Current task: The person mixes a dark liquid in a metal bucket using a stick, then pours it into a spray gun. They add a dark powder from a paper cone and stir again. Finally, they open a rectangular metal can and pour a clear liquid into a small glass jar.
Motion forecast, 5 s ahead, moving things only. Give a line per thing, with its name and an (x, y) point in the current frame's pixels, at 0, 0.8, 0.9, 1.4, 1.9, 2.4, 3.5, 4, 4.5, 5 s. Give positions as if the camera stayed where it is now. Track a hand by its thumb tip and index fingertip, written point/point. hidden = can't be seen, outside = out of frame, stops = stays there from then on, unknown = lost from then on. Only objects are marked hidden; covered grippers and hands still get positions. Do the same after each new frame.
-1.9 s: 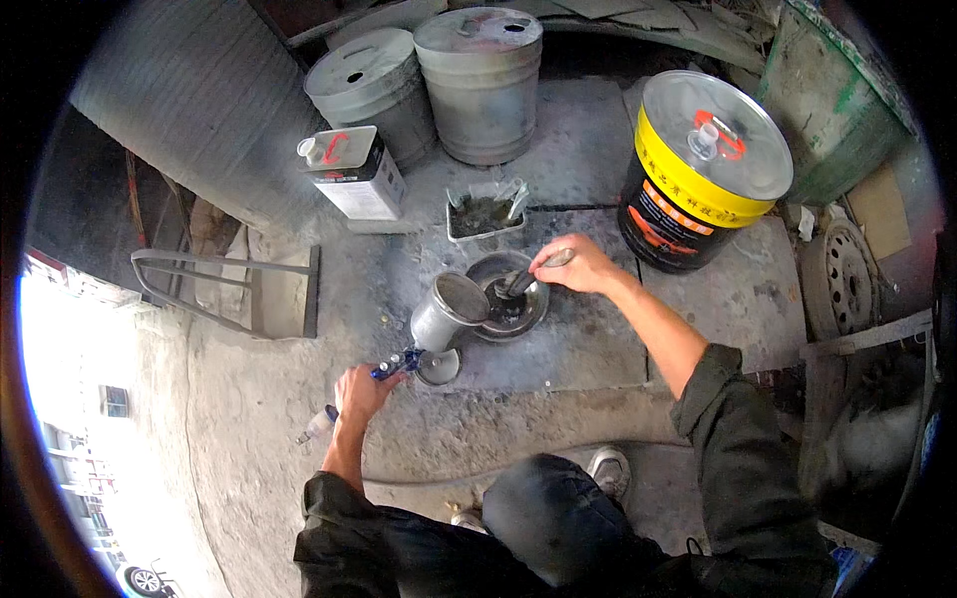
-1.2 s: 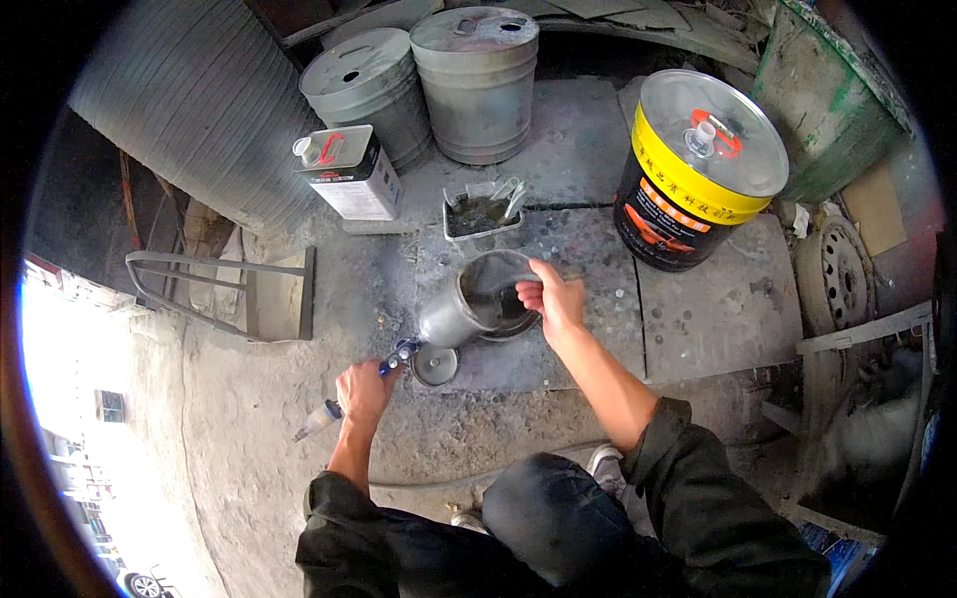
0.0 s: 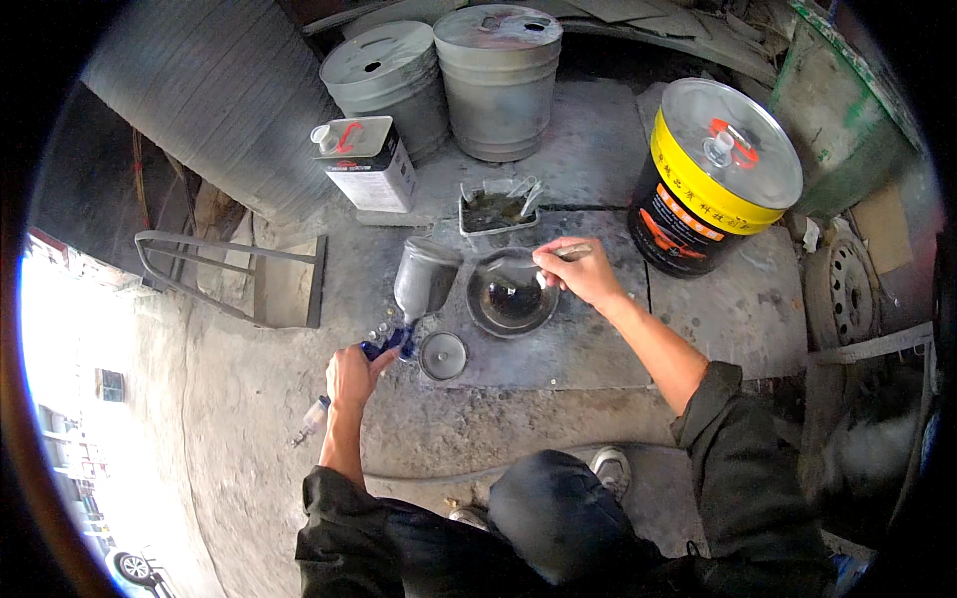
blue spray gun with metal cup: (407, 321) (441, 327) (443, 322) (435, 324) (440, 331) (452, 339) (450, 339) (430, 324) (434, 326) (413, 315)
grey paintbrush: (541, 265) (489, 304) (489, 301) (527, 290) (509, 275) (526, 240) (519, 264) (523, 294) (515, 257) (544, 264)
left hand: (395, 353)/(368, 368) (422, 346)/(391, 362) (425, 341)/(395, 359) (414, 338)/(396, 368) (422, 349)/(391, 362) (430, 356)/(399, 370) (422, 348)/(410, 384) (399, 337)/(398, 377) (404, 340)/(407, 380) (385, 344)/(399, 377)
right hand: (537, 260)/(537, 265) (492, 311)/(498, 303) (487, 307)/(493, 299) (521, 291)/(529, 286) (507, 272)/(514, 273) (522, 236)/(525, 244) (539, 239)/(537, 255) (522, 289)/(529, 286) (533, 241)/(528, 252) (547, 251)/(547, 264)

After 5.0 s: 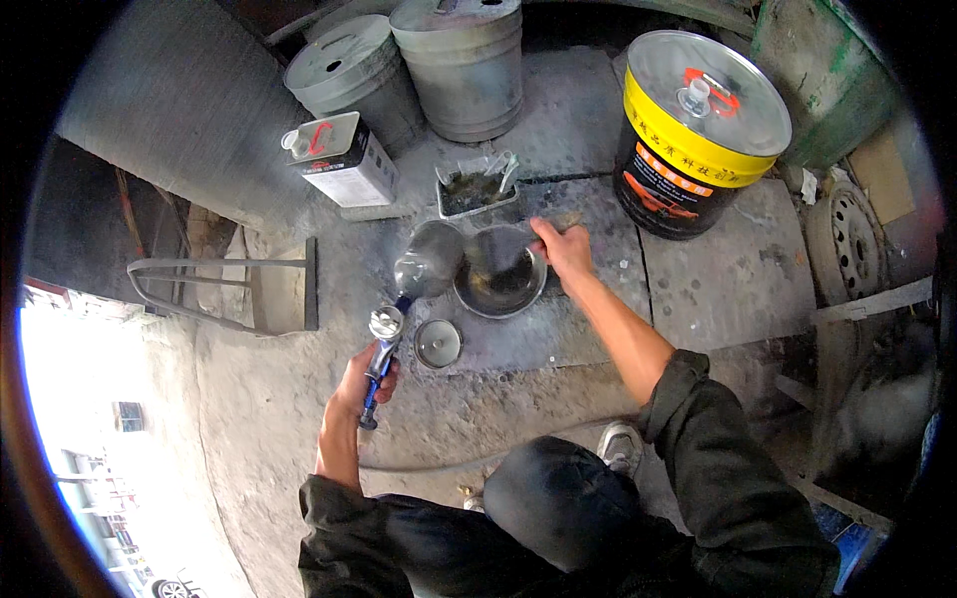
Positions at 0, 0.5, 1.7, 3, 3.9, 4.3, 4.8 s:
blue spray gun with metal cup: (399, 306) (388, 305) (393, 292) (428, 267) (466, 333) (454, 340) (470, 340)
grey paintbrush: (526, 239) (506, 246) (496, 256) (512, 262) (482, 242) (507, 246) (467, 248)
left hand: (375, 339)/(392, 370) (369, 341)/(387, 367) (383, 321)/(405, 343) (425, 324)/(420, 326) (412, 344)/(417, 331) (413, 336)/(417, 331) (430, 339)/(431, 334)
right hand: (527, 225)/(529, 239) (514, 240)/(511, 244) (513, 255)/(507, 260) (517, 237)/(518, 244) (469, 229)/(482, 239) (499, 233)/(520, 239) (447, 222)/(474, 224)

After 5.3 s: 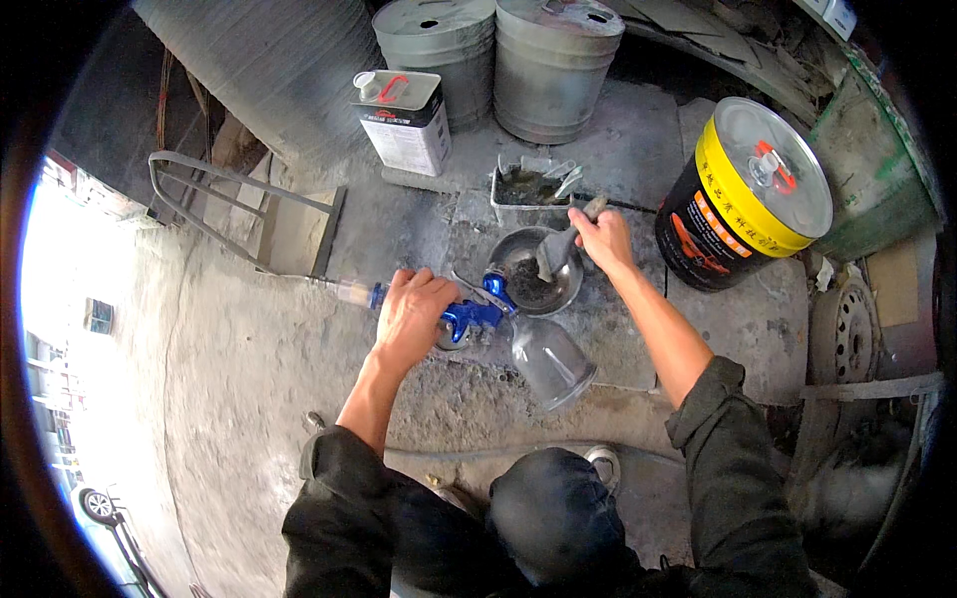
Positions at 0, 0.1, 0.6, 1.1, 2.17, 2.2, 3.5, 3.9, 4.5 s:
blue spray gun with metal cup: (493, 317) (493, 309) (457, 242) (469, 252) (454, 262) (459, 264) (421, 267) (406, 295) (439, 424)
grey paintbrush: (564, 241) (568, 249) (543, 276) (563, 246) (560, 251) (559, 251) (560, 278) (554, 303) (562, 276)
left hand: (440, 312)/(451, 303) (432, 313)/(445, 298) (426, 298)/(425, 291) (439, 274)/(440, 306) (432, 279)/(440, 311) (435, 280)/(441, 313) (398, 292)/(414, 328) (409, 356)/(403, 370) (422, 447)/(412, 431)
right hand: (568, 213)/(581, 235) (571, 224)/(583, 246) (545, 274)/(552, 277) (580, 225)/(577, 243) (575, 228)/(571, 239) (579, 229)/(575, 240) (560, 276)/(566, 275) (559, 321)/(555, 308) (582, 272)/(579, 278)

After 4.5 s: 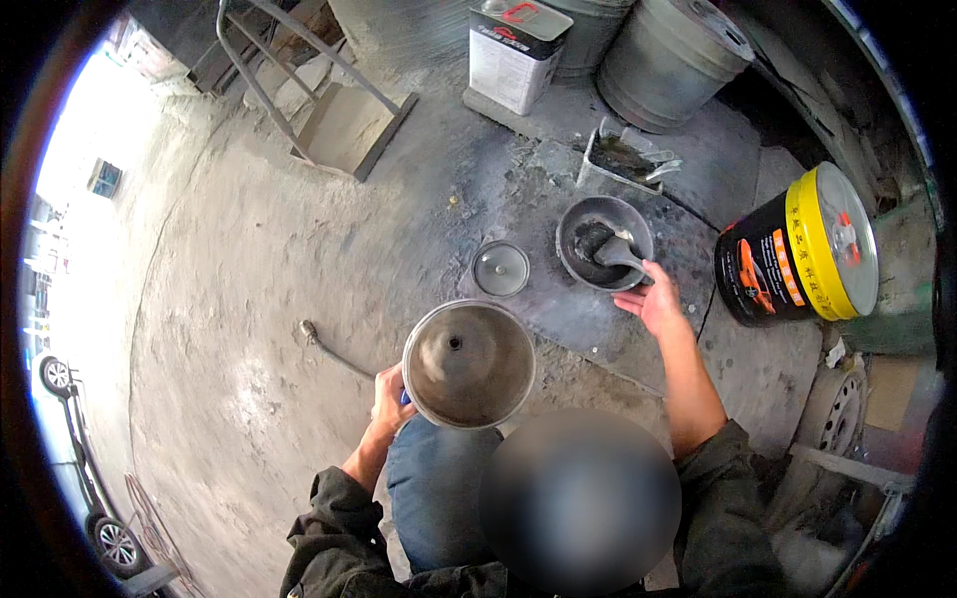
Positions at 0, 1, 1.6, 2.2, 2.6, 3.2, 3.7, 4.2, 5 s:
blue spray gun with metal cup: (456, 371) (392, 368) (388, 366) (390, 369) (387, 369) (396, 379) (385, 397) (370, 400) (411, 382)
grey paintbrush: (624, 257) (692, 127) (686, 137) (679, 147) (700, 140) (626, 267) (633, 263) stops
round metal bowl: (603, 242) (681, 121) (662, 116) (663, 128) (672, 135) (611, 260) stops
round grey spray cup lid: (501, 269) (501, 269) (501, 269) (501, 269) (501, 269) (501, 269) (501, 269) (500, 273) (630, 243)
left hand: (431, 390)/(423, 370) (399, 405)/(395, 407) (395, 402)/(392, 404) (393, 407)/(394, 402) (392, 408)/(391, 404) (393, 412)/(394, 405) (384, 426)/(379, 416) (375, 430)/(373, 421) (397, 413)/(395, 404)
right hand: (645, 261)/(635, 265) (699, 143)/(716, 98) (686, 155)/(689, 102) (688, 158)/(701, 107) (697, 154)/(718, 133) (653, 267)/(649, 275) (545, 247)/(550, 235) (522, 256)/(533, 254) (662, 234)/(674, 235)

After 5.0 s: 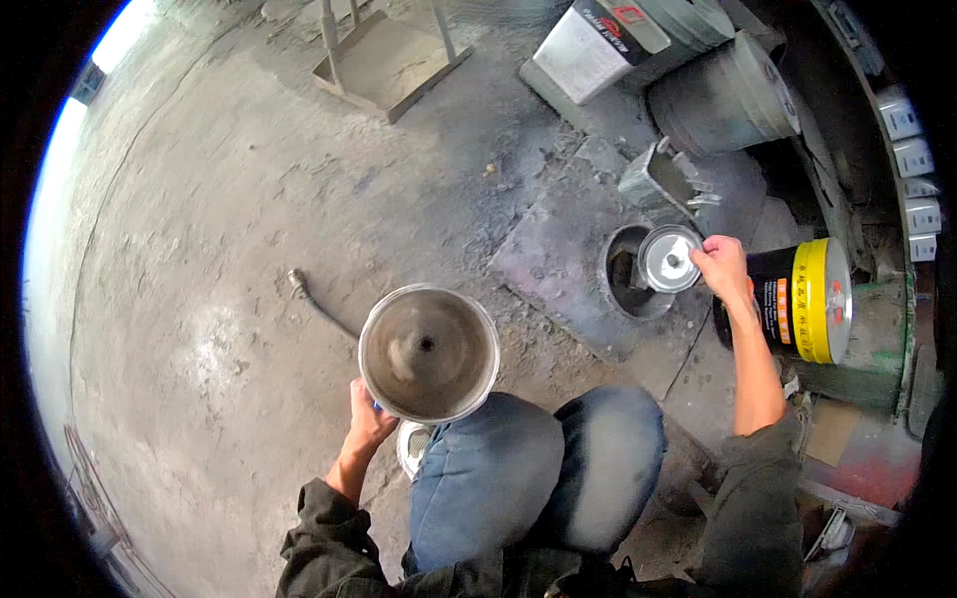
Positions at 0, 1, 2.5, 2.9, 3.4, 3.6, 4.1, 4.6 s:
blue spray gun with metal cup: (423, 359) (681, 201) hidden hidden hidden hidden hidden hidden
round grey spray cup lid: (670, 259) (757, 375) hidden hidden hidden hidden hidden hidden
left hand: (405, 392)/(402, 381) (621, 292)/(602, 304) unknown
right hand: (695, 257)/(704, 260) (767, 381)/(763, 387) unknown

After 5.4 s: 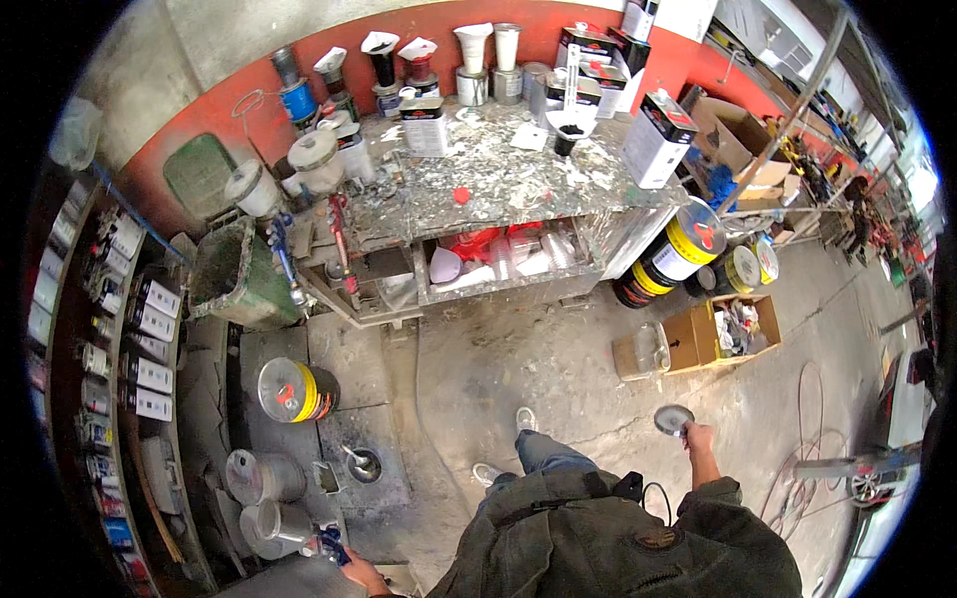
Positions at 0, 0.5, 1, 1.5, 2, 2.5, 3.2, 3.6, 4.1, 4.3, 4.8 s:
blue spray gun with metal cup: (311, 535) (347, 424) (391, 207) (393, 198) (402, 188) (390, 187) (393, 176) stops
round grey spray cup lid: (673, 420) (672, 384) (653, 309) (594, 194) (272, 78) (242, 103) stops
cup of black paint with paper filter cone: (568, 130) (568, 130) (568, 130) (568, 130) (568, 130) (568, 130) (568, 130) (569, 135) (505, 105) (489, 101) (474, 98)
flat metal mixing stick: (571, 81) (571, 81) (571, 81) (571, 81) (571, 81) (571, 81) (571, 81) (572, 81) (542, 61) (531, 60) (517, 58)
left hand: (346, 545)/(350, 551) (371, 452)/(372, 457) (402, 247)/(396, 256) (402, 229)/(386, 237) (418, 254)/(395, 244) (418, 250)/(409, 244) (551, 192)/(540, 178) (571, 173)/(557, 160) (509, 143)/(495, 137) (496, 139)/(479, 131) (485, 130)/(471, 124)
right hand: (686, 424)/(684, 434) (681, 390)/(679, 399) (663, 319)/(662, 327) (611, 199)/(615, 211) (286, 74)/(301, 85) (274, 79)/(283, 97) (589, 123)/(591, 126) (567, 123)/(574, 125) (528, 89)/(528, 91) (519, 79)/(518, 83) (507, 74)/(507, 78)

